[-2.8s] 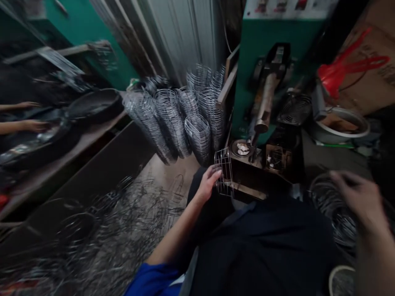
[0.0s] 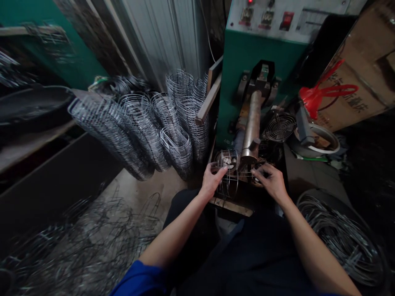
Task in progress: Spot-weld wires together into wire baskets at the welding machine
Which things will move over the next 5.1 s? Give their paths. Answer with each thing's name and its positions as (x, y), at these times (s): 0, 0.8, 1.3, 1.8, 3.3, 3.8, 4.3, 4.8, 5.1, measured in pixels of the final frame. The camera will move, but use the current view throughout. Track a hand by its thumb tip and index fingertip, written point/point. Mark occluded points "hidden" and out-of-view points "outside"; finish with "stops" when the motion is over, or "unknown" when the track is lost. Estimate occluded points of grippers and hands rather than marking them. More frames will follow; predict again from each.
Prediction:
curved wire basket frame: (228, 173) (230, 175) (229, 174) (232, 174) (229, 184) (230, 181) (230, 180) (229, 182) (213, 218)
thin wire ring: (241, 173) (247, 174) (252, 172) (255, 173) hidden hidden hidden hidden hidden
thin wire ring: hidden hidden hidden hidden (247, 189) (246, 183) (247, 182) (247, 186) (249, 232)
left hand: (226, 166)/(219, 163) (225, 170)/(218, 165) (227, 183)/(219, 174) (229, 183)/(222, 176) (225, 191)/(222, 182) (227, 185)/(223, 177) (228, 182)/(224, 175) (226, 185)/(223, 179) (205, 215)/(199, 178)
right hand: (252, 171)/(258, 177) (267, 173)/(266, 174) (314, 235)/(320, 236) (325, 249)/(328, 249) (266, 181)/(276, 192) (266, 176)/(276, 187) (266, 175)/(275, 185) (270, 180)/(274, 189) (260, 211)/(257, 202)

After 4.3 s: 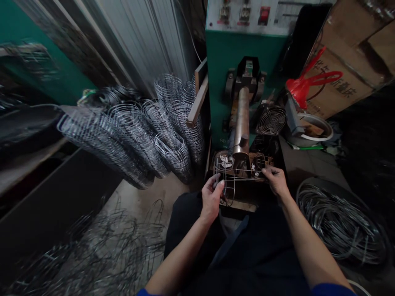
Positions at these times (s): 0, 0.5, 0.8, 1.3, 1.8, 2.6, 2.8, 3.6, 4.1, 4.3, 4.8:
curved wire basket frame: (227, 178) (227, 181) (214, 217) (217, 202) (227, 182) (228, 176) (228, 176) (227, 174) (228, 171) (228, 172) (252, 265)
thin wire ring: (244, 178) (245, 182) (250, 226) (240, 206) (246, 185) (245, 180) (246, 180) (243, 174) (244, 172) (244, 173) hidden
left hand: (225, 181)/(221, 174) (223, 184)/(220, 178) (203, 216)/(196, 180) (216, 216)/(212, 202) (227, 196)/(217, 178) (228, 188)/(219, 172) (227, 187)/(219, 172) (226, 179)/(219, 167) (227, 175)/(221, 164) (226, 174)/(221, 165) (213, 246)/(213, 240)
right hand: (262, 169)/(272, 178) (266, 174)/(272, 181) (260, 205)/(256, 197) (261, 201)/(260, 200) (261, 174)/(268, 182) (260, 166)/(269, 175) (263, 168)/(268, 173) (257, 169)/(263, 177) (257, 165)/(263, 173) (258, 166)/(263, 173) (265, 208)/(259, 205)

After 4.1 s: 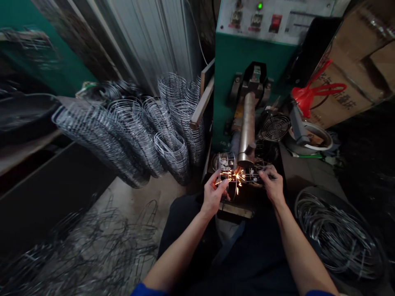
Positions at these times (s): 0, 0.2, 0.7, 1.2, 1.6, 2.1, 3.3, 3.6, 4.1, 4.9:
curved wire basket frame: (230, 175) (229, 176) (250, 276) (240, 274) (237, 264) (239, 250) (238, 245) (240, 245) (241, 246) (256, 238)
left hand: (229, 180)/(222, 168) (228, 179)/(222, 169) (211, 255)/(210, 247) (228, 215)/(230, 203) (231, 200)/(232, 198) (227, 184)/(230, 182) (224, 178)/(226, 180) (224, 178)/(226, 181) (223, 178)/(226, 181) (227, 235)/(231, 226)
right hand: (259, 171)/(265, 179) (261, 172)/(265, 179) (265, 216)/(259, 213) (261, 222)/(254, 209) (253, 204)/(249, 195) (250, 186)/(246, 177) (248, 179)/(241, 175) (248, 180)/(241, 176) (248, 179)/(244, 180) (300, 229)/(288, 215)

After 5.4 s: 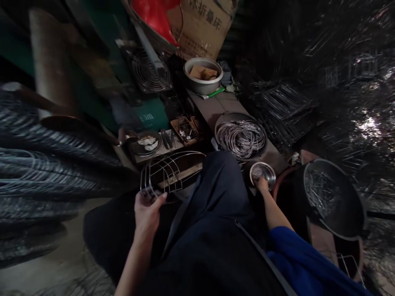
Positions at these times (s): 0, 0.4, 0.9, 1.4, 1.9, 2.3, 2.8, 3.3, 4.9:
curved wire basket frame: (164, 175) (151, 179) (122, 191) (107, 184) (92, 178) (83, 177) (84, 174) (75, 168) (155, 198)
short wire piece: hidden hidden (159, 161) (131, 158) (117, 151) (110, 151) (113, 148) (117, 145) hidden
left hand: (166, 194)/(152, 190) (161, 196)/(144, 199) (145, 204)/(125, 209) (133, 200)/(113, 203) (127, 193)/(105, 199) (120, 190)/(99, 198) (118, 188)/(97, 196) (112, 182)/(85, 187) (162, 216)/(145, 202)
right hand: (253, 173)/(257, 179) (261, 173)/(263, 173) (164, 162)/(160, 160) (142, 164)/(130, 165) (130, 158)/(117, 160) (123, 155)/(110, 158) (121, 152)/(116, 152) (123, 140)/(124, 139) (244, 153)/(244, 151)

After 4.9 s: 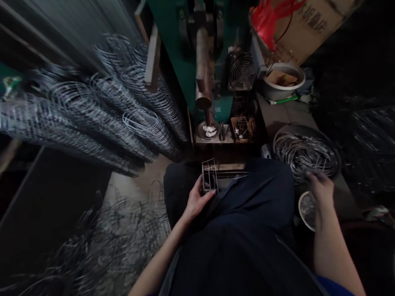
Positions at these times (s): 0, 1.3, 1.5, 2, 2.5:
curved wire basket frame: (212, 175) (189, 147) (185, 144) stops
short wire piece: hidden (214, 136) (211, 132) (207, 128) (212, 128)
left hand: (214, 191)/(204, 174) (192, 159)/(180, 146) (188, 156)/(174, 144) (186, 152)/(172, 141) (186, 151)/(171, 141)
right hand: (306, 173)/(306, 171) (220, 140)/(211, 139) (216, 136)/(208, 136) (214, 132)/(205, 132) (216, 130)/(212, 130)

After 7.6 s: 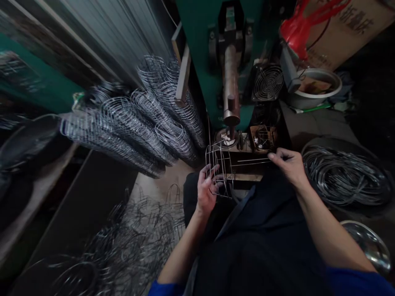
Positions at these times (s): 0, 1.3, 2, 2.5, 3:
curved wire basket frame: (219, 169) (222, 149) (223, 144) (226, 148) (227, 141)
thin wire ring: (246, 161) (237, 144) (238, 140) (241, 140) (250, 135)
left hand: (210, 178)/(210, 167) (217, 155)/(210, 149) (219, 149)/(211, 144) (219, 148)/(213, 144) (231, 151)/(221, 143)
right hand: (268, 154)/(284, 163) (252, 136)/(265, 142) (253, 131)/(267, 137) (254, 131)/(263, 139) (316, 171)/(323, 171)

